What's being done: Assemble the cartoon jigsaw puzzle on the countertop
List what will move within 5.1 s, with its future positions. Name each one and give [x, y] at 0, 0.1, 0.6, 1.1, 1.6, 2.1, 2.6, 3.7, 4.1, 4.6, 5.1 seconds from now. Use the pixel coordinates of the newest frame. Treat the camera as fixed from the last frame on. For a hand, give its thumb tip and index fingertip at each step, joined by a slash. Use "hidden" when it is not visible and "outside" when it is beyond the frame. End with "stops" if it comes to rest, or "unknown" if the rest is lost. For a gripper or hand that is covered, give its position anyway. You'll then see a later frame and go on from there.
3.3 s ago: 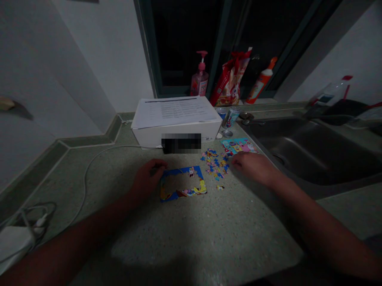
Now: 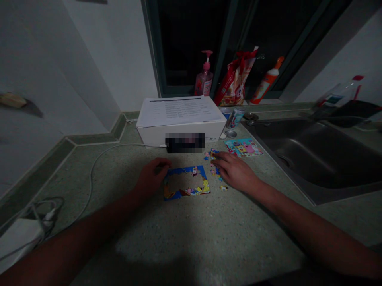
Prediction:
yellow jigsaw piece: hidden hidden hidden hidden hidden [213, 167] [195, 184] [184, 187] [183, 188] [184, 193] [200, 175]
left hand: [167, 166]/[170, 166] [167, 166]/[170, 166] [167, 166]/[170, 166] [167, 166]/[170, 166] [167, 166]/[171, 166] [168, 167]/[171, 167] [182, 188]/[183, 185] [180, 190]/[183, 191] [180, 190]/[183, 191] [182, 191]/[184, 192] [171, 172]/[174, 172]
right hand: [219, 166]/[211, 163] [218, 166]/[211, 164] [218, 165]/[214, 165] [215, 164]/[212, 163] [213, 164]/[212, 165] [216, 166]/[216, 170] [201, 185]/[199, 187] [190, 193]/[181, 189] [190, 194]/[183, 190] [190, 192]/[185, 190] [205, 175]/[201, 171]

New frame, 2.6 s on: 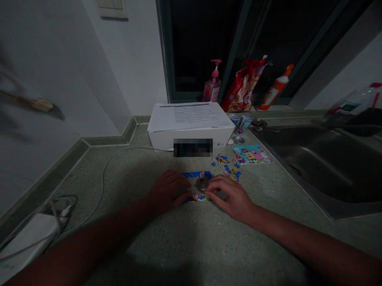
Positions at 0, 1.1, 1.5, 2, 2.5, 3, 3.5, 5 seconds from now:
yellow jigsaw piece: [203, 190] [192, 192] [191, 193] [192, 198] [207, 181] [203, 184] stops
left hand: [189, 192]/[191, 190] [188, 195]/[191, 196] [187, 194]/[191, 196] [190, 195]/[192, 197] [179, 176]/[182, 176] stops
right hand: [208, 191]/[207, 193] [198, 198]/[189, 194] [198, 199]/[191, 195] [198, 197]/[193, 195] [213, 181]/[208, 177] [209, 185]/[205, 182] [208, 185]/[203, 181] [215, 184]/[203, 185]

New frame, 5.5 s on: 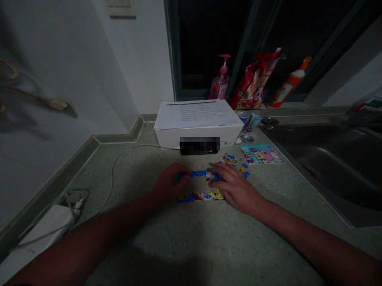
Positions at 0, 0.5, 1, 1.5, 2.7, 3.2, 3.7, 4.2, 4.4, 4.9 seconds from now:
right hand: [220, 185]/[208, 186] [222, 186]/[209, 188] [221, 186]/[210, 188] [231, 184]/[223, 191] [222, 195]/[207, 198] [224, 191]/[207, 188] [223, 183]/[211, 171] [223, 183]/[210, 172] [224, 180]/[213, 169] [247, 162]/[239, 157]

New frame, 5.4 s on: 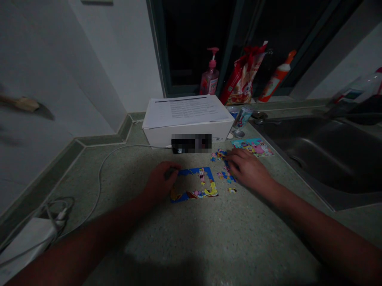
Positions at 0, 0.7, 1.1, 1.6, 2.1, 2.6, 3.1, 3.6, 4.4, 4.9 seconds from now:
multicolored jigsaw piece: hidden hidden [220, 154] [220, 160] [219, 166] [218, 169] [213, 174] [209, 177] [206, 180] [206, 180]
right hand: [230, 163]/[224, 162] [222, 157]/[218, 153] [223, 158]/[223, 159] [224, 162]/[219, 160] [222, 165]/[222, 166] [220, 170]/[217, 168] [216, 175]/[210, 172] [214, 179]/[209, 175] [211, 181]/[204, 179] [209, 183]/[204, 180]

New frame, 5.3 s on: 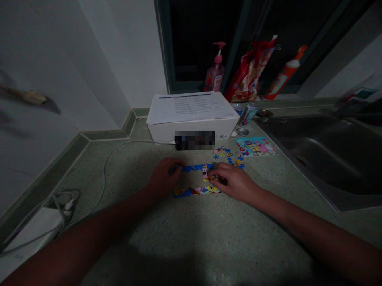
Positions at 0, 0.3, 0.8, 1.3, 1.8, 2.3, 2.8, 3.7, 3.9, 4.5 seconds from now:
right hand: [212, 180]/[206, 178] [213, 179]/[207, 178] [213, 179]/[208, 178] [214, 177]/[210, 180] [217, 176]/[213, 179] [218, 176]/[214, 180] [231, 161]/[226, 162] [226, 157]/[222, 156] stops

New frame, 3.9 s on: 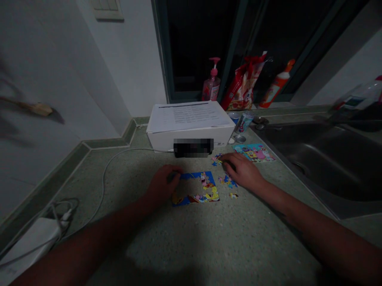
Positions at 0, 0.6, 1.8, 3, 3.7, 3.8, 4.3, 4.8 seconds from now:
right hand: [225, 164]/[219, 161] [225, 166]/[218, 163] [225, 168]/[219, 167] [223, 181]/[219, 175] [223, 179]/[218, 176] [221, 180]/[217, 177] [228, 172]/[218, 171] [230, 171]/[220, 171]

